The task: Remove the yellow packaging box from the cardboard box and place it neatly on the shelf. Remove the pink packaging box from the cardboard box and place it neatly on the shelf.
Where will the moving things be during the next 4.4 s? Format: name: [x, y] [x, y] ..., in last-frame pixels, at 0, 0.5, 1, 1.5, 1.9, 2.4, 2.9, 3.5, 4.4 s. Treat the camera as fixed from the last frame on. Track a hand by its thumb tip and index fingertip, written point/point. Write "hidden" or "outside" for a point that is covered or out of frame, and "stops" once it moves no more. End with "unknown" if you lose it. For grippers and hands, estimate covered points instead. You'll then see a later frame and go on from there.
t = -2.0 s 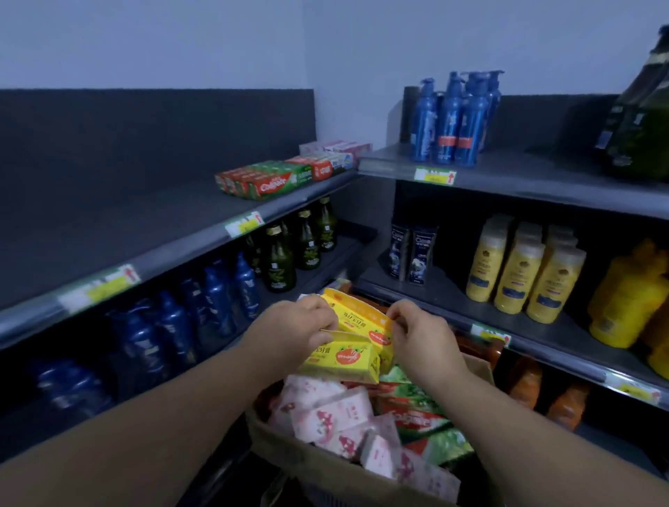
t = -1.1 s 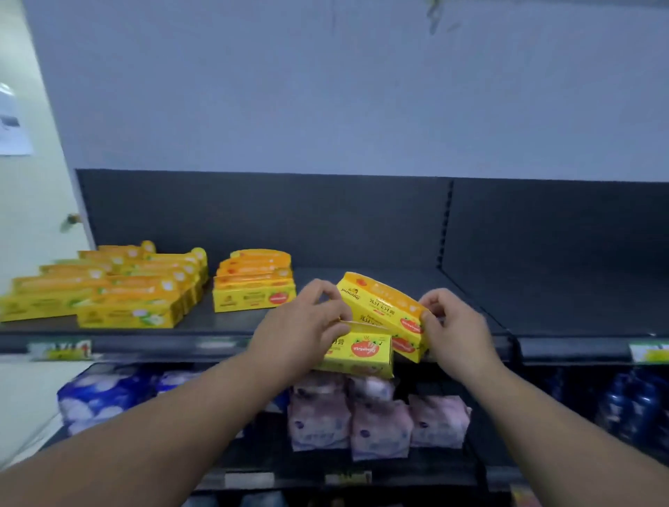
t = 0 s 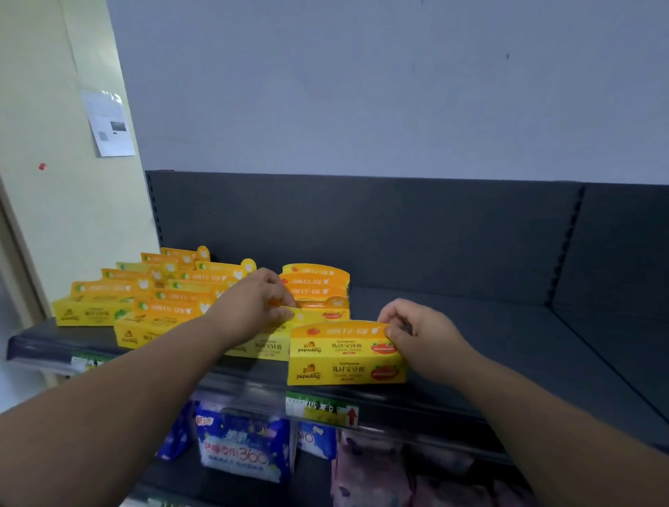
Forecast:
yellow toothpaste box: [268, 339] [242, 329] [284, 314] [289, 322] stops
yellow toothpaste box with orange flap: [346, 355] [304, 354] [270, 353] [273, 346] stops
left hand: [294, 315]/[295, 312] [284, 306]/[289, 307] [291, 304]/[293, 308] [396, 356]/[402, 345] outside unknown
right hand: [390, 327]/[380, 330] [328, 325]/[331, 329] [304, 338]/[314, 332] [478, 426]/[490, 392] unknown

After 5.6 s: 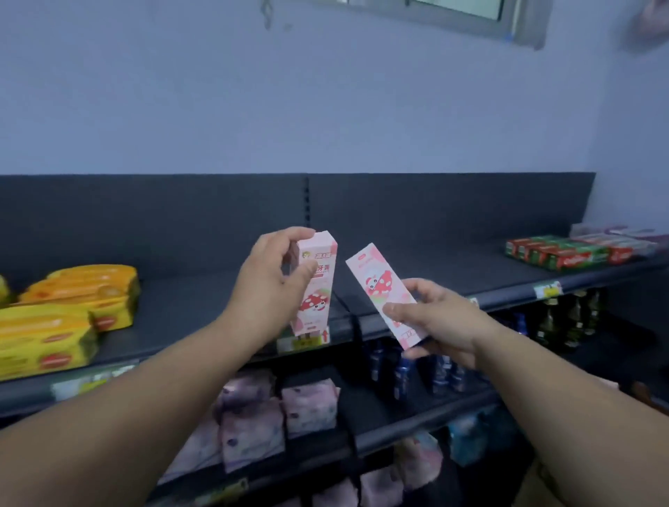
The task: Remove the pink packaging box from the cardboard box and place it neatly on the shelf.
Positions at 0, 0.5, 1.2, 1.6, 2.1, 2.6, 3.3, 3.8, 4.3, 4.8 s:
pink mushroom toothpaste box: [315, 284] [94, 251] [140, 245] [135, 249] [134, 255] [133, 266] stops
pink mushroom toothpaste box: [386, 296] [217, 273] [206, 255] [182, 256] [179, 262] stops
left hand: [309, 262]/[315, 233] [83, 225]/[73, 201] [133, 229]/[134, 210] [130, 230]/[134, 219] [136, 240]/[139, 227] [172, 217]/[172, 199] [543, 350]/[535, 312] outside [630, 428]/[618, 390] [594, 399]/[594, 370]
right hand: [384, 310]/[385, 295] [215, 277]/[229, 253] [203, 241]/[199, 221] [177, 240]/[171, 223] [170, 239]/[166, 224] [196, 245]/[205, 216] [613, 394]/[625, 337] outside outside [631, 439]/[634, 432]

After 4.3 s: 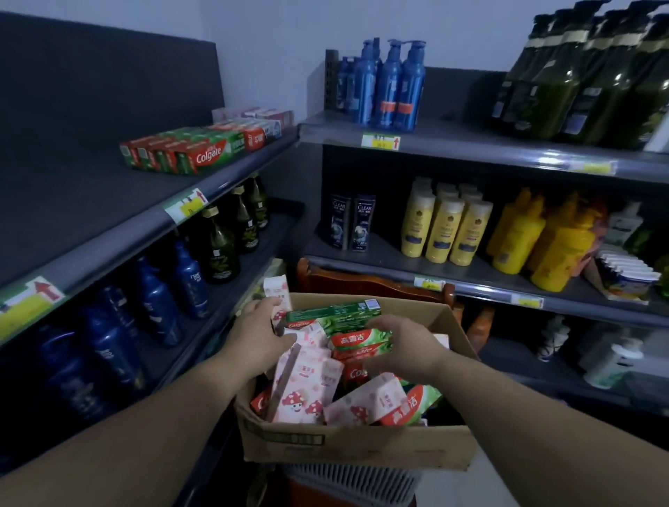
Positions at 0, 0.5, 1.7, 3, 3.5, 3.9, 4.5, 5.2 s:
pink mushroom toothpaste box: [278, 299] [277, 301] [249, 273] hidden hidden hidden hidden hidden
pink mushroom toothpaste box: [304, 387] [304, 387] [316, 295] hidden hidden hidden hidden hidden
left hand: [297, 332]/[281, 294] [273, 302]/[267, 270] [234, 266]/[230, 247] unknown
right hand: [362, 362]/[367, 319] [304, 328]/[306, 315] [349, 276]/[338, 268] unknown

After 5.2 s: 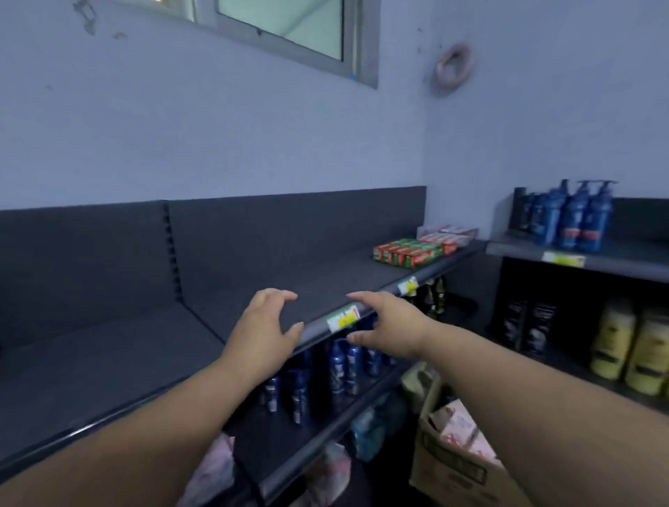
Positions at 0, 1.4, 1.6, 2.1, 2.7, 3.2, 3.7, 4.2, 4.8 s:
pink mushroom toothpaste box: [534, 483] [534, 483] [534, 483] [549, 483] [553, 444] [529, 418] [450, 400] [323, 372] outside
pink mushroom toothpaste box: hidden [633, 455] [625, 456] [625, 451] [634, 431] [621, 421] [535, 388] [412, 377] [80, 329]
left hand: [301, 318]/[296, 289] [537, 445]/[521, 412] [567, 455]/[555, 430] [576, 479]/[566, 451] [572, 439]/[559, 415] [537, 401]/[525, 380] [452, 384]/[437, 363] [322, 355]/[310, 334] outside
right hand: [345, 336]/[347, 291] [616, 473]/[624, 442] [609, 463]/[621, 437] [630, 444]/[629, 449] outside/[667, 449] outside [580, 376]/[580, 360] [431, 331]/[434, 327] [105, 280]/[105, 274]

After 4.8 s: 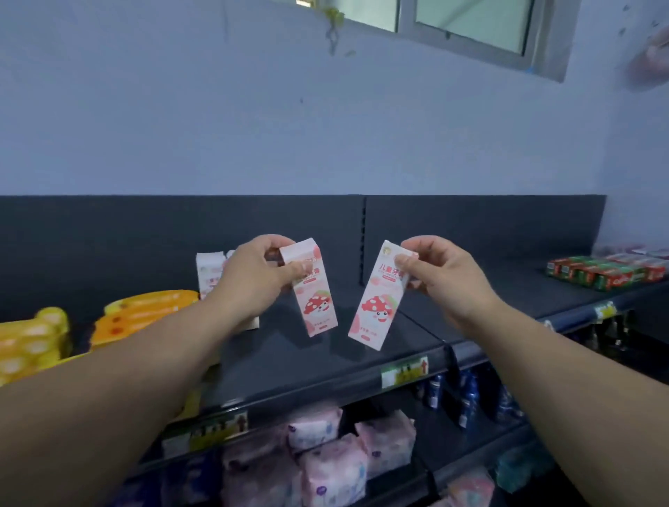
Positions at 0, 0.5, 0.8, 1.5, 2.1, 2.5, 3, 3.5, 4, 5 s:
pink mushroom toothpaste box: [310, 286] [225, 298] [226, 313] [211, 317] [222, 308] stops
pink mushroom toothpaste box: [383, 295] [269, 288] [256, 294] [250, 298] stops
left hand: [306, 266]/[298, 249] [217, 271]/[210, 256] [228, 280]/[225, 267] [217, 280]/[220, 264] [239, 279]/[234, 250] [350, 340]/[347, 303] [661, 458]/[618, 377] outside outside outside
right hand: [400, 259]/[399, 253] [276, 260]/[275, 252] [258, 270]/[255, 260] [252, 279]/[250, 264] [275, 292]/[281, 274] [377, 333]/[387, 303] outside outside outside outside

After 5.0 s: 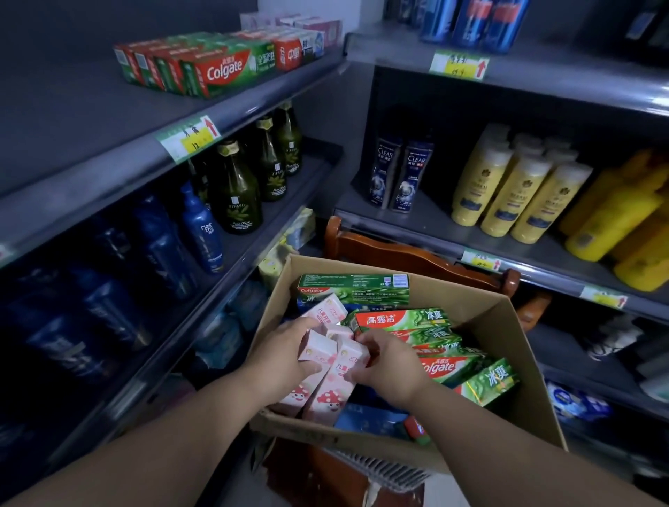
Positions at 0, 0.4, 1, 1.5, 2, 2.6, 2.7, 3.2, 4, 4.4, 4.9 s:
pink mushroom toothpaste box: [307, 371] [314, 373] outside hidden hidden hidden hidden hidden hidden hidden hidden
pink mushroom toothpaste box: [337, 382] [357, 390] outside hidden hidden hidden hidden hidden hidden hidden hidden
left hand: [320, 365]/[326, 328] [322, 368]/[326, 334] outside unknown
right hand: [346, 378]/[355, 345] [360, 374]/[368, 350] outside unknown

